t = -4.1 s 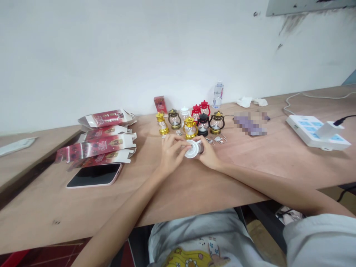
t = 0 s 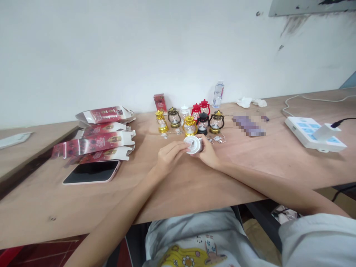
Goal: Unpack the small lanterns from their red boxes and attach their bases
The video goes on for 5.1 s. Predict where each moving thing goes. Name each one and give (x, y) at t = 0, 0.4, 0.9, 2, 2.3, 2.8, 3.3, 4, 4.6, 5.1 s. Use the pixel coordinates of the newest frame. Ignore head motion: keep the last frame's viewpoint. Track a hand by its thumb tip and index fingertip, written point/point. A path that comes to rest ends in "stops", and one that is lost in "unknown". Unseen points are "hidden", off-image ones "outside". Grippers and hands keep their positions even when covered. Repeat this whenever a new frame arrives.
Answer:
left hand: (186, 151)/(190, 147) (186, 149)/(191, 148) (188, 149)/(190, 148) (188, 148)/(190, 147) (188, 148)/(190, 147) (188, 148)/(190, 147) (188, 148)/(190, 147) (194, 150)/(190, 144) (193, 147)/(190, 144) (190, 145)/(195, 142)

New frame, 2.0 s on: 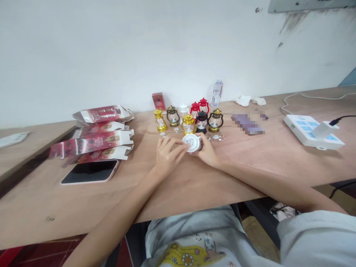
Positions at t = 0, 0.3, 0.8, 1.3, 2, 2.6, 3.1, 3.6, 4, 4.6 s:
left hand: (186, 147)/(188, 146) (186, 147)/(189, 146) (186, 147)/(189, 146) (187, 147)/(189, 146) (192, 149)/(189, 143) (192, 146)/(189, 143) (189, 144)/(194, 140) (184, 139)/(189, 136) (176, 144)/(178, 139) (174, 146)/(173, 148)

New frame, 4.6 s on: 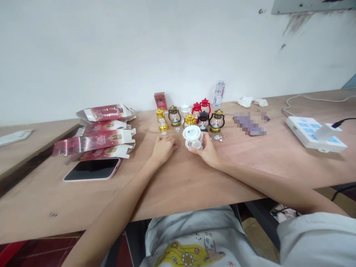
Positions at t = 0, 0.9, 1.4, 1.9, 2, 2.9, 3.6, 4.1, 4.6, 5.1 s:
small white lantern: (194, 138) (190, 142) (190, 143) (191, 143) (191, 143) (189, 139) (202, 145) (191, 157) (184, 165) (180, 167)
thin wire lantern handle: (178, 148) (178, 148) (178, 148) (178, 148) (178, 148) (178, 148) (175, 142) (173, 138) (176, 138) (172, 135)
left hand: (175, 146)/(175, 148) (176, 137)/(178, 135) (179, 141)/(185, 140) (179, 141)/(186, 141) (179, 142)/(186, 141) (173, 137)/(175, 134) (171, 143)/(172, 143) (169, 129)/(171, 130) (175, 132)/(176, 133) (167, 129)/(166, 128)
right hand: (189, 149)/(197, 135) (187, 153)/(193, 139) (188, 151)/(193, 139) (190, 151)/(194, 139) (190, 151)/(193, 139) (187, 150)/(197, 135) (201, 136)/(207, 131) (196, 146)/(189, 136) (184, 166)/(181, 158) (184, 180)/(180, 158)

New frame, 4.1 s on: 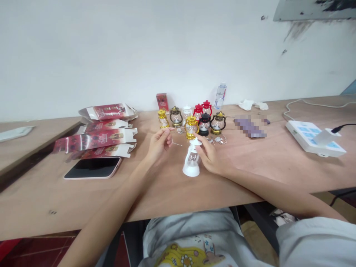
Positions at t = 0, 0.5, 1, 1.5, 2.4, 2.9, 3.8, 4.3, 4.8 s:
small white lantern: (192, 158) (185, 165) (182, 167) (190, 145) stops
thin wire lantern handle: (175, 138) (178, 139) (174, 135) (166, 135) (172, 135) stops
left hand: (171, 129)/(173, 131) (176, 132)/(177, 133) (168, 130)/(168, 129) (162, 128)/(163, 127) (170, 130)/(170, 132) (169, 131)/(169, 132) (170, 130)/(170, 132) (171, 131)/(170, 133) (173, 134)/(171, 135)
right hand: (197, 147)/(191, 137) (185, 167)/(182, 159) (184, 181)/(181, 159) (198, 142)/(196, 140) (197, 141)/(191, 141) stops

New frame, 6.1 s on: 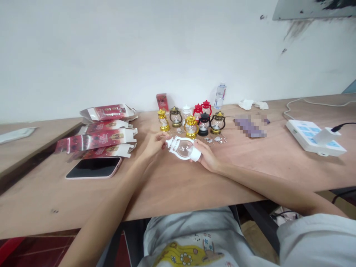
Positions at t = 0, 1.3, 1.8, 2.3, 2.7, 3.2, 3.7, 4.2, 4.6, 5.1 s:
red cardboard lantern box: (97, 141) (93, 141) (140, 120) (155, 129) (155, 130) (146, 133) (144, 140) (147, 139) (141, 112) (159, 138)
left hand: (172, 136)/(168, 139) (132, 136)/(126, 123) (154, 132)/(146, 118) (167, 142)/(161, 129) (166, 144)/(159, 129) (161, 138)/(149, 128) (162, 139)/(150, 128) (168, 141)/(150, 131) (148, 134)/(132, 112) (164, 137)/(153, 119)
right hand: (193, 145)/(192, 146) (199, 153)/(201, 136) (165, 119)/(157, 117) (171, 122)/(166, 122) (178, 127)/(161, 120) (163, 127)/(155, 119) (155, 133)/(156, 128) (155, 135)/(156, 123) (155, 138)/(149, 127) (187, 150)/(178, 138)

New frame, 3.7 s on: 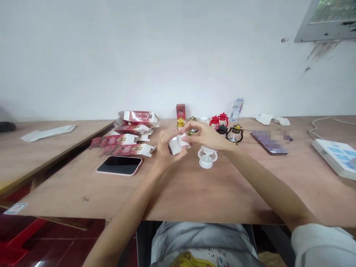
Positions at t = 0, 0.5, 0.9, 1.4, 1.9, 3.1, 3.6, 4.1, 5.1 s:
small white lantern: (207, 155) (207, 155) (207, 155) (207, 155) (196, 130) hidden hidden hidden hidden
red cardboard lantern box: (176, 144) (178, 143) (176, 120) (182, 144) (191, 150) (199, 153) (200, 158) (199, 158) (194, 157)
left hand: (186, 145)/(179, 134) (190, 148)/(179, 137) (177, 139)/(164, 119) (184, 144)/(176, 126) (196, 151)/(182, 134) (198, 153)/(190, 130) (199, 158)/(202, 137) (198, 158)/(188, 142) (200, 159)/(192, 140)
right hand: (182, 139)/(182, 135) (181, 141)/(182, 130) (179, 143)/(176, 133) (206, 158)/(197, 146) (201, 130)/(199, 119) (199, 134)/(193, 136) (201, 136)/(188, 136) (196, 144)/(184, 138) (200, 144)/(188, 141)

